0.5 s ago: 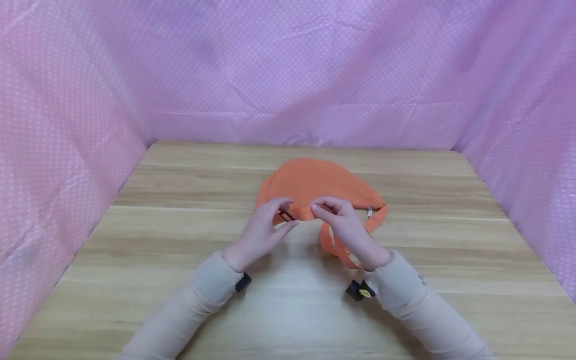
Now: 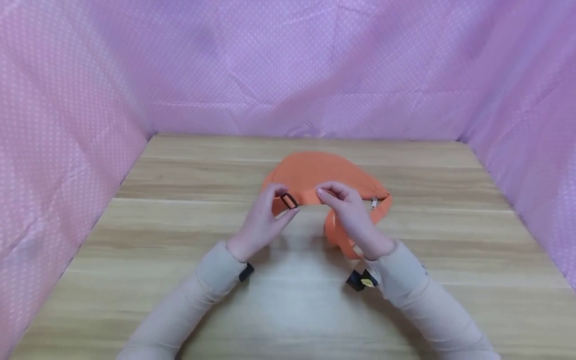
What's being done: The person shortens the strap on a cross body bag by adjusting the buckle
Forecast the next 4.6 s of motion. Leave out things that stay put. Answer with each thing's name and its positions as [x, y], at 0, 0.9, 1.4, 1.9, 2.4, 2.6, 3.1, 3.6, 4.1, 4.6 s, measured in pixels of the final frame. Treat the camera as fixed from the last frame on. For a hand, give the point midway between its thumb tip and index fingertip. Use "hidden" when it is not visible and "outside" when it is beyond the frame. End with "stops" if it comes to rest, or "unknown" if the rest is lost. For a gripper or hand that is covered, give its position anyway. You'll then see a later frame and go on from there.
left hand: [292, 203] [297, 213] [295, 211] [299, 221] [297, 219] [297, 221] stops
right hand: [313, 191] [305, 208] [303, 210] [298, 218] [299, 213] [298, 213] [305, 217] stops

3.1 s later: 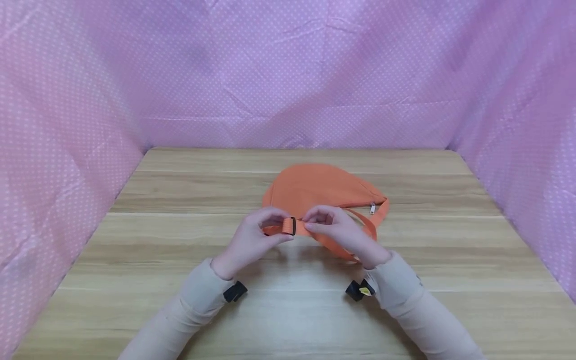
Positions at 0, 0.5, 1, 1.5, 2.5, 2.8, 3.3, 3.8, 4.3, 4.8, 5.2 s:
left hand: [291, 231] [294, 234] [293, 237] [292, 233] [290, 234] [290, 229] [291, 229] [294, 233] [294, 235] [293, 225] [286, 219]

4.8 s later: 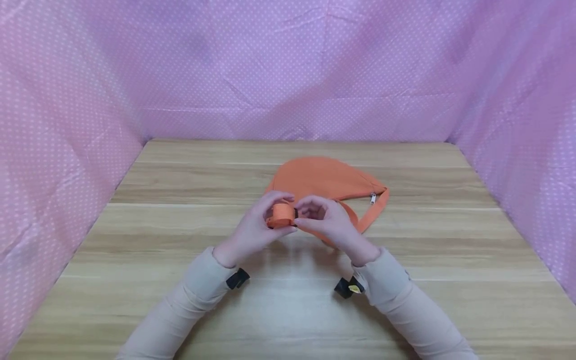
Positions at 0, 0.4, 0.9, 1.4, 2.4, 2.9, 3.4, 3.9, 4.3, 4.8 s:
left hand: [293, 216] [286, 210] [280, 207] [282, 208] [266, 222] [253, 224] [264, 207] [288, 206] [293, 212] [290, 215]
right hand: [292, 216] [298, 213] [304, 205] [299, 205] [310, 194] [321, 198] [311, 201] [298, 203] [295, 206] [307, 219]

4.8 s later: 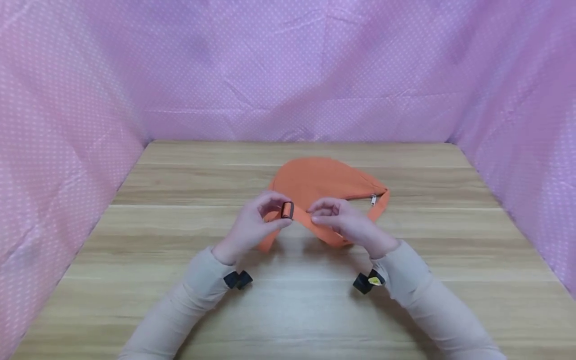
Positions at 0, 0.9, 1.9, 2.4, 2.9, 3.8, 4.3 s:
left hand: [290, 214] [285, 215] [286, 220] [288, 226] [294, 228] [294, 222] [291, 221]
right hand: [308, 218] [302, 221] [295, 219] [293, 224] [298, 224] [294, 217] [303, 221]

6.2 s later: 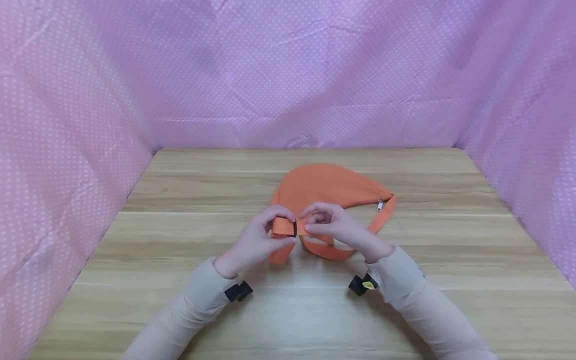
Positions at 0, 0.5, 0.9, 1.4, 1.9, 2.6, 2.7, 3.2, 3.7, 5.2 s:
left hand: [294, 233] [296, 232] [296, 230] [297, 216] [291, 215] [294, 215] [294, 215] [284, 226] [259, 227] [299, 215]
right hand: [301, 225] [305, 225] [299, 224] [295, 219] [308, 206] [311, 199] [311, 201] [315, 205] [329, 197] [302, 212]

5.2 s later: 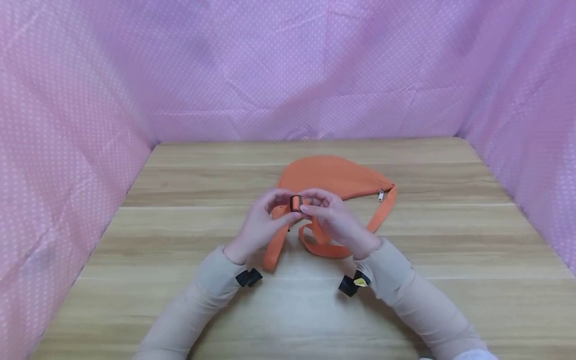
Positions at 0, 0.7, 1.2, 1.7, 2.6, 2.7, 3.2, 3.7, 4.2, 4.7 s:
left hand: [296, 206] [298, 215] [298, 222] [297, 222] [295, 222] [292, 222] [291, 225] [292, 225] [285, 219] [289, 221]
right hand: [299, 203] [313, 213] [312, 223] [305, 221] [305, 218] [307, 218] [299, 221] [296, 216] [304, 211] [296, 213]

